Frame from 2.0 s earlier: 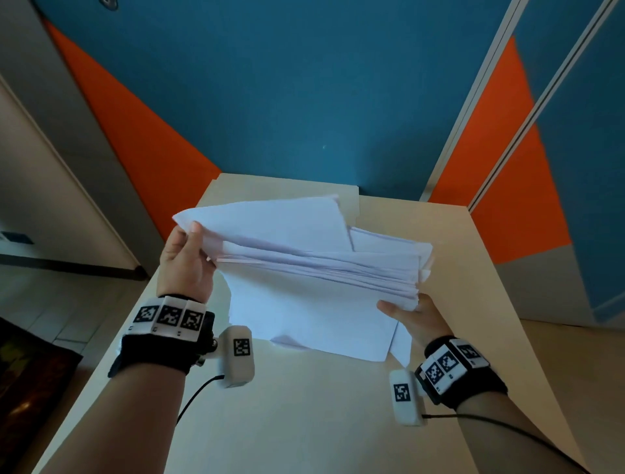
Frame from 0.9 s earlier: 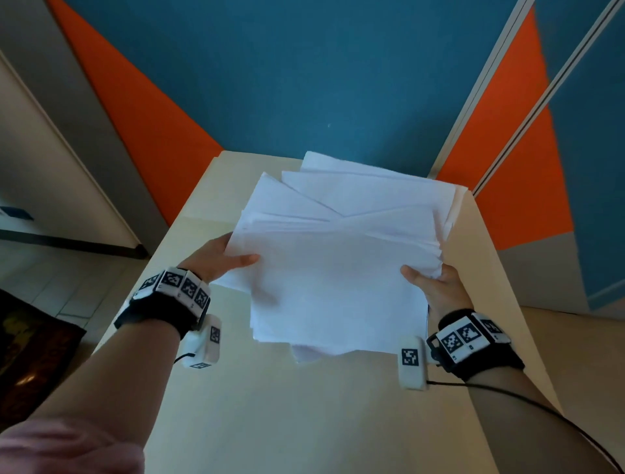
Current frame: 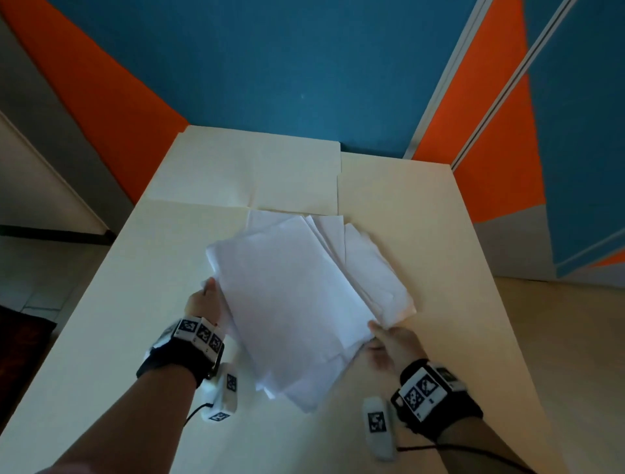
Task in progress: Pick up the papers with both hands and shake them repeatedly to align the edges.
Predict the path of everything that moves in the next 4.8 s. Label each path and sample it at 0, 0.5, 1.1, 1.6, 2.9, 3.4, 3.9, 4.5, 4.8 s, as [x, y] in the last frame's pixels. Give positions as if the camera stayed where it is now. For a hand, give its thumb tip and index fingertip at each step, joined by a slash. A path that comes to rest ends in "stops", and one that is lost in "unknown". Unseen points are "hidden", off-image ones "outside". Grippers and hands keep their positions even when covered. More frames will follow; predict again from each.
stack of white papers: [298, 303] [298, 301] [300, 302] [291, 294] [299, 311] [304, 308] [294, 250] [323, 172] [308, 216]
left hand: [213, 277]/[214, 296] [248, 279]/[231, 287] [216, 274]/[220, 289] [224, 263]/[228, 281] [255, 283]/[250, 288] [277, 289]/[269, 291] [263, 254]/[255, 251] [268, 219]/[264, 193] [269, 242]/[260, 211]
right hand: [368, 326]/[371, 339] [369, 292]/[366, 294] [386, 291]/[382, 285] [344, 261]/[338, 259] [363, 287]/[365, 283] [351, 303]/[376, 286] [362, 298]/[385, 272] [356, 227]/[374, 190] [349, 237]/[362, 211]

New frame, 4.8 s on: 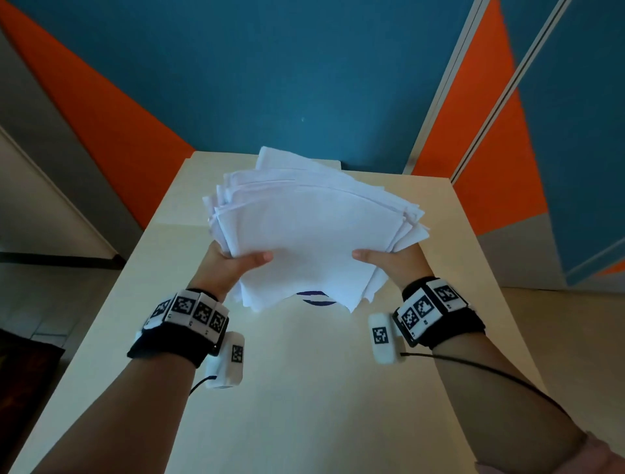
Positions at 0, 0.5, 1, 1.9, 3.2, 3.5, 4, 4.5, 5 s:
stack of white papers: [312, 235] [290, 210] [304, 244] [301, 254] [312, 251] [305, 256] stops
left hand: [275, 261]/[266, 232] [242, 225]/[240, 228] [256, 249]/[273, 242] [248, 281]/[237, 273] [249, 267]/[240, 259] [250, 283]/[239, 262] [245, 269]/[242, 258] [237, 263]/[241, 263] [249, 261]/[243, 247]
right hand: [353, 254]/[365, 228] [375, 257]/[416, 220] [359, 267]/[356, 251] [373, 281]/[371, 272] [368, 251]/[375, 249] [365, 259]/[381, 261] [362, 202]/[356, 202] [448, 216]/[440, 210] [396, 249]/[393, 233]

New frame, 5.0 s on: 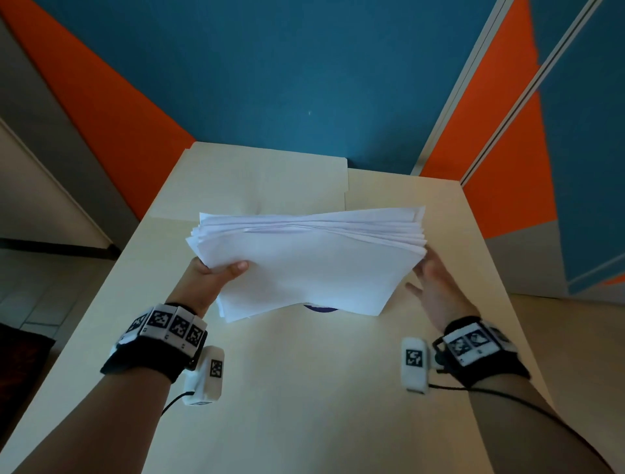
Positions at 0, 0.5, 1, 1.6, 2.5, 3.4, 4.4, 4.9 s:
stack of white papers: [311, 264] [314, 260] [314, 262] [324, 251] [337, 281] [326, 268] [334, 294] [342, 281]
left hand: [249, 264]/[243, 250] [250, 268]/[248, 248] [260, 231]/[246, 239] [287, 248]/[275, 230] [250, 185]/[250, 193] [287, 248]/[282, 235] [316, 244]/[308, 245] [274, 267]/[268, 261]
right hand: [406, 258]/[404, 240] [382, 271]/[391, 240] [367, 236]/[390, 166] [383, 248]/[387, 257] [432, 216]/[426, 223] [370, 261]/[382, 253] [382, 249]/[377, 223] [420, 263]/[422, 260]

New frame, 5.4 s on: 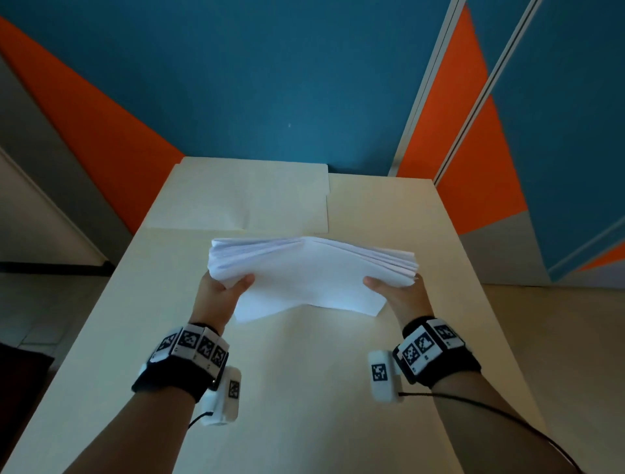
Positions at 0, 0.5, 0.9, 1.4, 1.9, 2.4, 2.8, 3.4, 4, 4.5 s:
stack of white papers: [311, 276] [312, 270] [313, 270] [304, 248] [307, 229] [300, 267] [309, 265] [312, 268] [299, 257] [283, 231]
left hand: [254, 275]/[245, 258] [233, 214]/[229, 226] [270, 249]/[247, 228] [228, 211]/[225, 210] [225, 262]/[235, 246] [258, 253]/[248, 228] [266, 255]/[253, 229] [237, 198]/[236, 223] [257, 240]/[256, 245] [248, 239]/[248, 234]
right hand: [364, 281]/[374, 261] [390, 227]/[399, 230] [402, 216]/[406, 225] [391, 244]/[435, 235] [362, 246]/[355, 228] [350, 255]/[350, 249] [358, 257]/[372, 226] [386, 199]/[393, 224] [359, 211]/[376, 204] [332, 251]/[337, 236]

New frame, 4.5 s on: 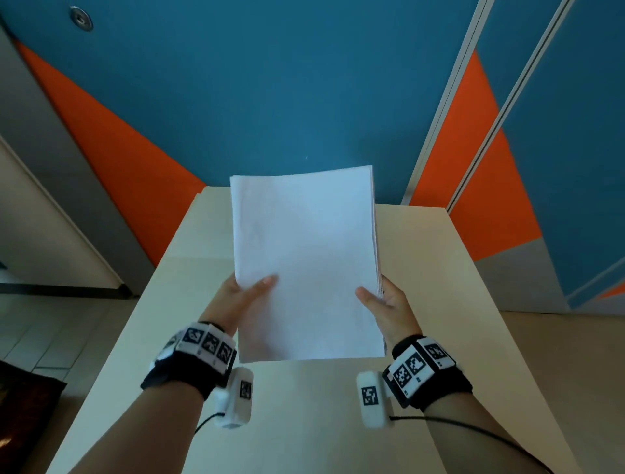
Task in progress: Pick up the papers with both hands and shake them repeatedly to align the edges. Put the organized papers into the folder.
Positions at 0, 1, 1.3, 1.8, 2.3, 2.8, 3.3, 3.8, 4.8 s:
stack of white papers: [308, 266] [301, 248] [316, 246] [317, 252] [314, 263] [345, 305] [350, 327] [339, 331] [367, 389]
cream file folder: [213, 225] [213, 225] [213, 225] [246, 199] [240, 204] [246, 273] [275, 385] [274, 368] [349, 333]
left hand: [277, 276]/[274, 268] [198, 245]/[191, 253] [205, 251]/[165, 253] [208, 250]/[161, 246] [208, 254]/[187, 249] [184, 328]/[180, 308] [156, 386]/[154, 389] [165, 407]/[149, 381] [301, 360]/[299, 334]
right hand: [356, 286]/[359, 271] [337, 272]/[331, 261] [347, 266]/[346, 259] [346, 271]/[350, 265] [347, 282]/[345, 273] [387, 331]/[381, 319] [397, 350]/[391, 336] [387, 352]/[384, 338] [390, 345]/[384, 337]

